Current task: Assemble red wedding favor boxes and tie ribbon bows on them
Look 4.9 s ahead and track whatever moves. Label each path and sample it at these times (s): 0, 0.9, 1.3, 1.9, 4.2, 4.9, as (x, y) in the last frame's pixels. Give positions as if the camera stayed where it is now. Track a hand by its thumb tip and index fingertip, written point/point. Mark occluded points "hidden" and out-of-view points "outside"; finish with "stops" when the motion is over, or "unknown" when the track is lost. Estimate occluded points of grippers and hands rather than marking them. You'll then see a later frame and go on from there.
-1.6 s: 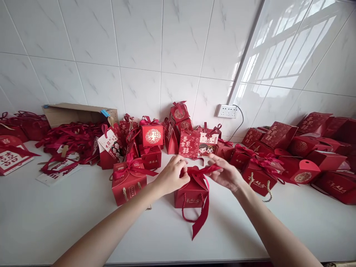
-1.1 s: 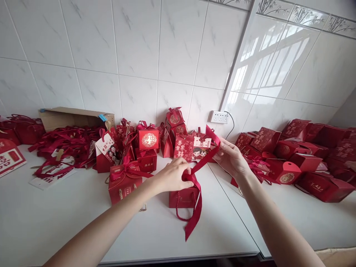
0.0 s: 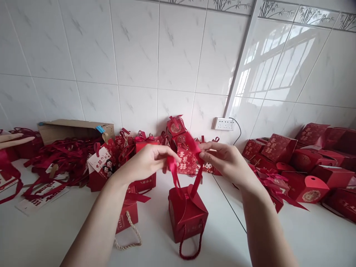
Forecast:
red favor box with red cord handles: (187, 214) (192, 223) (191, 228) (193, 229) (178, 235) (188, 231)
red satin ribbon: (187, 157) (193, 149) (194, 149) (195, 151) (203, 175) (200, 173)
left hand: (177, 161)/(180, 162) (183, 144)/(183, 144) (186, 144)/(188, 149) (201, 162)/(207, 163) (206, 170)/(214, 171) (134, 132)/(139, 123)
right hand: (198, 153)/(194, 152) (210, 142)/(207, 146) (208, 146)/(206, 148) (200, 154)/(198, 156) unknown

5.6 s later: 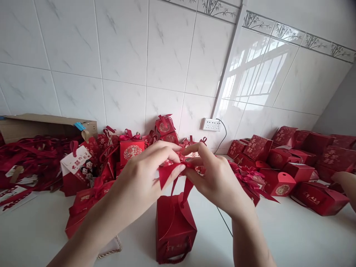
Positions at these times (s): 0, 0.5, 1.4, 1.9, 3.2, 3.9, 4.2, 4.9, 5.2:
red favor box with red cord handles: (175, 227) (174, 228) (173, 228) (174, 230) (175, 232) (174, 229) (172, 247) outside outside
red satin ribbon: (179, 171) (180, 167) (176, 163) (179, 157) (177, 211) (174, 212) (173, 228) (159, 251) (155, 245)
left hand: (176, 166)/(179, 166) (179, 161)/(175, 171) (171, 157)/(169, 166) (170, 157)/(164, 168) (170, 215)/(156, 220) (160, 214)/(146, 217) (152, 233)/(134, 232) (156, 252)/(153, 247) (148, 260)/(153, 251)
right hand: (187, 168)/(184, 158) (192, 163)/(196, 165) (181, 165)/(178, 158) (201, 150)/(202, 138) (186, 202)/(193, 218) (194, 218)/(199, 220) (195, 229)/(202, 233) (172, 237)/(173, 239) (170, 228)/(164, 229)

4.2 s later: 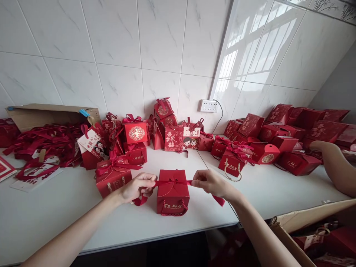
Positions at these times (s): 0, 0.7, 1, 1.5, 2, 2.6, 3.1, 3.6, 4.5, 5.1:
red favor box with red cord handles: (173, 193) (173, 205) (172, 206) (172, 208) (171, 206) (172, 207) (173, 210) (172, 210) (174, 208) (175, 211)
red satin ribbon: (173, 182) (163, 191) (161, 189) (168, 183) (167, 180) (169, 182) (171, 183) (173, 184) (173, 187) (172, 195)
left hand: (158, 184)/(145, 186) (161, 191)/(159, 191) (157, 196)/(159, 193) (172, 179)/(171, 184) (171, 168)/(169, 168) (172, 189)/(172, 189) (175, 185)/(175, 191) (176, 188)/(175, 192) (170, 185)/(162, 192) (165, 200)/(151, 212)
right hand: (190, 182)/(195, 185) (171, 180)/(173, 185) (171, 178)/(166, 181) (171, 181)/(175, 174) (170, 187)/(171, 164) (174, 184)/(174, 173) (175, 182)/(175, 182) (172, 197)/(169, 191) (184, 187)/(180, 191) (193, 191)/(189, 193)

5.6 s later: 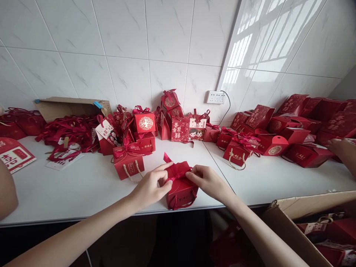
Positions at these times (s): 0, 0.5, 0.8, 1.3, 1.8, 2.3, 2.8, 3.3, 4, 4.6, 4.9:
red satin ribbon: (178, 175) (179, 175) (180, 177) (184, 174) (183, 176) (182, 178) (182, 177) (179, 176) (181, 179) (184, 179) (182, 176)
left hand: (175, 182)/(161, 189) (169, 180)/(154, 185) (168, 182)/(154, 186) (178, 173)/(176, 178) (179, 178)/(180, 179) (179, 180)/(178, 180) (179, 180)/(179, 179) (168, 180)/(164, 175) (170, 176)/(160, 185) (170, 177)/(161, 184) (174, 187)/(167, 170)
right hand: (184, 172)/(194, 181) (190, 174)/(195, 179) (194, 177)/(198, 181) (192, 165)/(190, 177) (183, 159)/(188, 164) (182, 158)/(183, 161) (184, 156)/(184, 159) (197, 164)/(203, 185) (195, 175)/(202, 188) (203, 174)/(206, 187) (205, 173)/(195, 172)

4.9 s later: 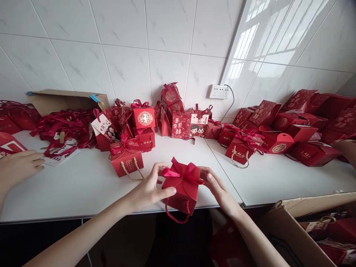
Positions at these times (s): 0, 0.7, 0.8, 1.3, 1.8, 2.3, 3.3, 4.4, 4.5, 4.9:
red favor box with red cord handles: (181, 190) (175, 181) (175, 181) (175, 180) (174, 181) (175, 182) (175, 184) (172, 185) (173, 186) (175, 187)
red satin ribbon: (183, 174) (175, 173) (174, 174) (175, 173) (175, 176) (174, 177) (177, 176) (175, 176) (176, 176) (178, 178)
left hand: (174, 186)/(167, 168) (168, 170)/(174, 168) (168, 170)/(175, 170) (172, 165)/(174, 165) (177, 168)/(175, 170) (178, 169)/(175, 171) (177, 170)/(176, 172) (168, 164)/(161, 170) (168, 166)/(160, 170) (167, 169)/(164, 169)
right hand: (207, 173)/(196, 171) (174, 194)/(176, 210) (171, 189)/(172, 206) (169, 191)/(176, 203) (167, 198)/(175, 208) (174, 201)/(183, 217) (190, 182)/(199, 193) (184, 165)/(192, 171) (186, 167)/(196, 176) (187, 169)/(194, 182)

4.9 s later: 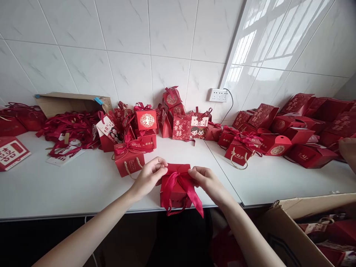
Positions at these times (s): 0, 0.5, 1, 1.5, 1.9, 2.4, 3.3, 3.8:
left hand: (168, 169)/(165, 169) (167, 171)/(163, 171) (167, 174)/(170, 173) (172, 176)/(170, 172) (177, 174)/(171, 177) (174, 166)/(171, 167) (179, 174)/(175, 177) (180, 175)/(175, 179)
right hand: (187, 168)/(195, 181) (191, 167)/(198, 177) (169, 199)/(164, 189) (183, 200)/(181, 203) (181, 200)/(179, 205) (182, 205)/(178, 206) (160, 242)/(163, 239) (193, 200)/(204, 214)

